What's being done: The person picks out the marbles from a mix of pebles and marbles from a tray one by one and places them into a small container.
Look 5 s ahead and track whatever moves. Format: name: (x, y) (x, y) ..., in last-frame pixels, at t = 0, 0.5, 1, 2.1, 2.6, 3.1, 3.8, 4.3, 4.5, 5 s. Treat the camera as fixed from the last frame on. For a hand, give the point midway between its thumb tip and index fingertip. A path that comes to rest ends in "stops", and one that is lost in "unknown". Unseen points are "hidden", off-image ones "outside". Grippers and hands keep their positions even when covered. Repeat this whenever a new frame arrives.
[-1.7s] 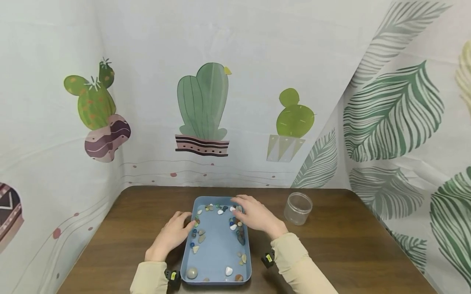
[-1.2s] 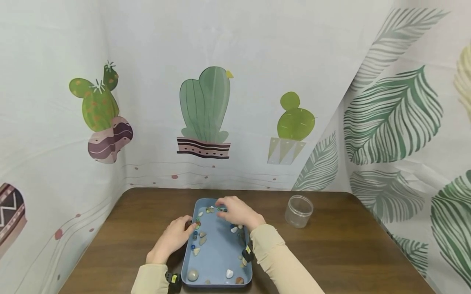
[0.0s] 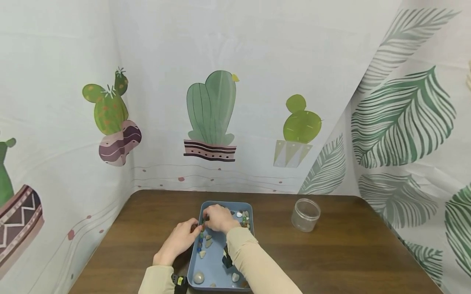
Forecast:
green glass marble: (206, 220) (213, 212) (248, 215) (308, 206) hidden hidden hidden hidden hidden hidden
right hand: (206, 223) (214, 214) (248, 217) (310, 206) (313, 205) (310, 207) (291, 201) (228, 221) (217, 226) (208, 231)

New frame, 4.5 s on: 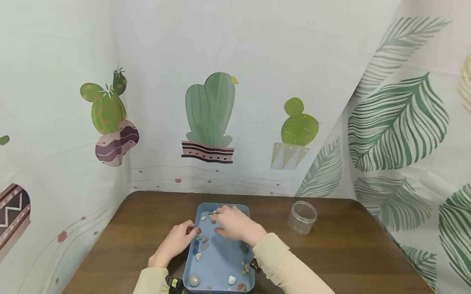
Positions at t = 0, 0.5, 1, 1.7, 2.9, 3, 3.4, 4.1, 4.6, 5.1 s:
green glass marble: (198, 238) (198, 238) (200, 234) (211, 223) (279, 212) (285, 210) (306, 207) (309, 208) hidden hidden
right hand: (214, 229) (204, 234) (200, 239) (212, 229) (281, 214) (287, 212) (309, 207) (311, 209) (307, 211) (311, 206)

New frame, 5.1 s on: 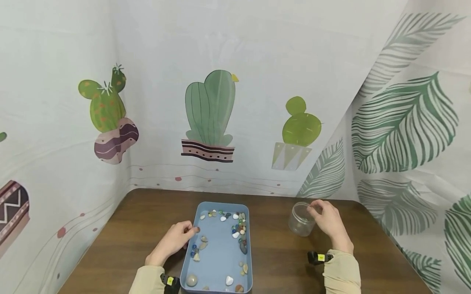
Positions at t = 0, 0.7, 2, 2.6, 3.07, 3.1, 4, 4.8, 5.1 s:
green glass marble: (244, 231) (244, 231) (240, 232) (242, 233) (261, 228) (263, 227) (304, 212) hidden hidden
right hand: (312, 208) (284, 208) (241, 242) (242, 237) (262, 231) (264, 231) (306, 214) (304, 210) (281, 220)

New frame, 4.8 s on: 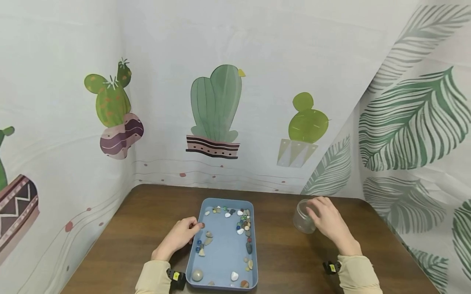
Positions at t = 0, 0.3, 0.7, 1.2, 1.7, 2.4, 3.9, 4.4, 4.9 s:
dark glass marble: (199, 242) (199, 242) (199, 242) (199, 242) (199, 242) (202, 238) (312, 201) (311, 204) hidden
right hand: (309, 208) (286, 218) (260, 233) (249, 235) (220, 238) (206, 248) (315, 202) (315, 205) (314, 206)

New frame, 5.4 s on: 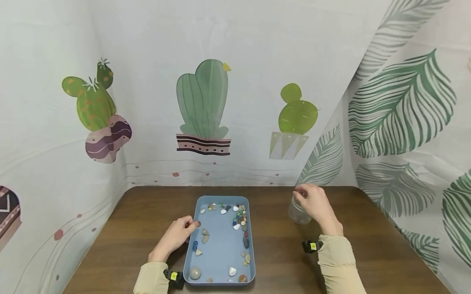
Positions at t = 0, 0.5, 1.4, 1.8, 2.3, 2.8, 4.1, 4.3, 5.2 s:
green glass marble: (224, 207) (224, 207) hidden hidden (218, 199) (240, 195) (303, 195) (303, 196) hidden
right hand: (297, 192) (255, 192) (221, 205) (220, 204) (220, 202) (242, 196) (306, 196) (306, 198) (286, 196)

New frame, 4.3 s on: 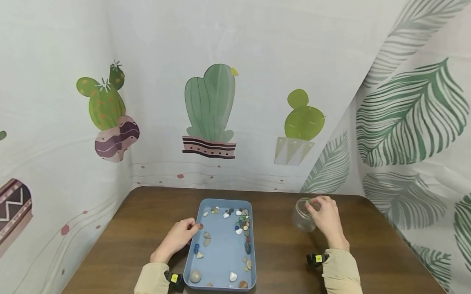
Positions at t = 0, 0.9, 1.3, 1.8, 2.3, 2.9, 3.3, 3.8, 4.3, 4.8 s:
green glass marble: (244, 218) (244, 218) (244, 218) (244, 218) (244, 218) (242, 216) (242, 215) (241, 214) (242, 214) (253, 209)
right hand: (310, 205) (290, 202) (262, 216) (247, 228) (244, 221) (245, 219) (244, 222) (241, 218) (243, 219) (254, 212)

